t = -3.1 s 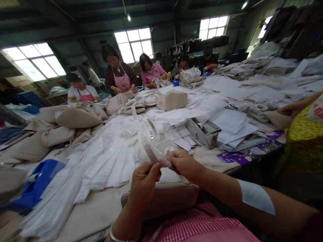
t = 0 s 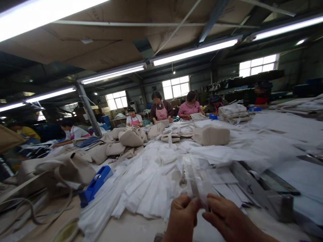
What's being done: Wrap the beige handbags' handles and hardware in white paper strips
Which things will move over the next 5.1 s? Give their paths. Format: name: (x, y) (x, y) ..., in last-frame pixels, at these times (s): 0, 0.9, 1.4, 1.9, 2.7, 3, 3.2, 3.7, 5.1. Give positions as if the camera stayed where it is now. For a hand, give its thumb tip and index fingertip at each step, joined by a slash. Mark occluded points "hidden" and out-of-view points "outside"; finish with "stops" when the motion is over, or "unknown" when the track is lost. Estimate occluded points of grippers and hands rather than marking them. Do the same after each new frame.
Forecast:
beige handbag with paper-wrapped straps: (199, 229) outside outside outside (212, 240) (213, 241) (214, 240) (216, 238) (209, 237)
left hand: (202, 199)/(203, 209) (204, 202)/(202, 216) (206, 203)/(205, 215) (215, 217)/(220, 221) (214, 209)/(209, 216) (204, 190)/(199, 197) (212, 202)/(208, 211) (205, 200)/(216, 216) (208, 209)/(209, 216)
right hand: (204, 210)/(205, 218) (209, 210)/(216, 218) (206, 212)/(206, 216) (212, 197)/(221, 208) (208, 193)/(213, 200) (208, 211)/(215, 215) (209, 190)/(216, 204) (207, 209)/(212, 219) (203, 193)/(214, 208)

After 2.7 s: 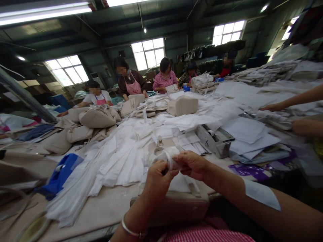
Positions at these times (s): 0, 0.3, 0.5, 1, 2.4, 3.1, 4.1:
beige handbag with paper-wrapped straps: (174, 192) (175, 191) (177, 189) (179, 186) (174, 187) stops
left hand: (177, 169)/(173, 175) (170, 155)/(167, 162) (176, 163)/(174, 170) (172, 163)/(180, 171) (175, 168)/(175, 172) (174, 168)/(176, 171) (170, 166)/(171, 174)
right hand: (173, 157)/(177, 162) (173, 171)/(178, 172) (175, 154)/(181, 163) (173, 169)/(177, 174) (171, 157)/(180, 166) (172, 163)/(179, 169) (181, 178)/(186, 177)

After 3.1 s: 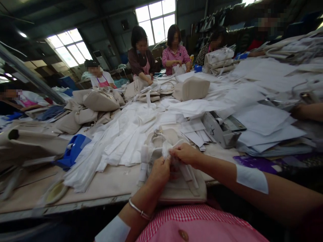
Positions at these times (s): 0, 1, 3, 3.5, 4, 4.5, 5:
beige handbag with paper-wrapped straps: (172, 175) (170, 175) (151, 185) (153, 180) (152, 174) (158, 169) (154, 162)
left hand: (173, 156)/(175, 159) (168, 154)/(169, 161) (170, 178)/(169, 173) (169, 176)/(170, 175) (167, 166)/(167, 174) (169, 159)/(167, 166) (171, 157)/(167, 168)
right hand: (170, 150)/(177, 157) (178, 167)/(184, 166) (161, 169)/(162, 163) unknown

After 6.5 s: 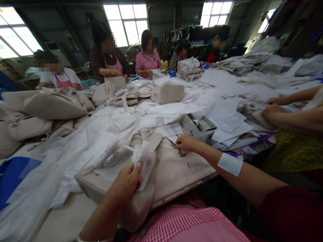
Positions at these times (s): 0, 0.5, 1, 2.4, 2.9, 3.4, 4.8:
beige handbag with paper-wrapped straps: (121, 180) (119, 181) (121, 184) (111, 174) (115, 178) (119, 182) (118, 193)
narrow white paper strip: (173, 143) (176, 153) (164, 149) hidden hidden (170, 145) (162, 155)
right hand: (178, 147)/(179, 147) (187, 159)/(186, 161) (166, 155)/(167, 156) (166, 160)/(158, 154) (166, 158)/(162, 155) (175, 137)/(174, 135) (168, 160)/(165, 162)

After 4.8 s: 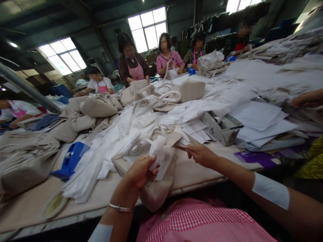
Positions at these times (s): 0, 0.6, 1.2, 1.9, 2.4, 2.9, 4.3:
beige handbag with paper-wrapped straps: (145, 169) (148, 166) (141, 174) (142, 173) (141, 173) (140, 174) (138, 175)
narrow white paper strip: (181, 147) (168, 155) (168, 160) (166, 161) (166, 162) (170, 174) (167, 175)
left hand: (157, 155)/(158, 160) (157, 156)/(158, 161) (160, 158)/(160, 165) (156, 160)/(158, 165) (155, 160)/(157, 165) (156, 162)/(158, 167) (160, 163)/(161, 164)
right hand: (186, 151)/(183, 154) (174, 157)/(175, 164) (170, 160)/(167, 163) (167, 161)/(168, 166) (166, 160)/(166, 163) (158, 163)/(163, 165) (158, 159)/(159, 161)

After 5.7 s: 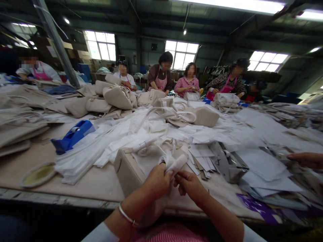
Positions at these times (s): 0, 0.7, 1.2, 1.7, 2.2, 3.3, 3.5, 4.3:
beige handbag with paper-wrapped straps: (146, 178) (143, 164) (145, 177) (142, 178) (143, 177) (143, 171) (144, 177) (151, 176)
narrow white paper strip: (173, 182) (171, 175) (169, 170) (163, 165) (162, 161) (158, 158) (160, 150) (184, 167)
left hand: (173, 170)/(171, 175) (170, 170)/(170, 170) (173, 170)/(171, 171) (175, 171)/(173, 165) (174, 171)/(171, 167) (171, 174)/(167, 168) (174, 172)/(171, 173) (173, 170)/(171, 174)

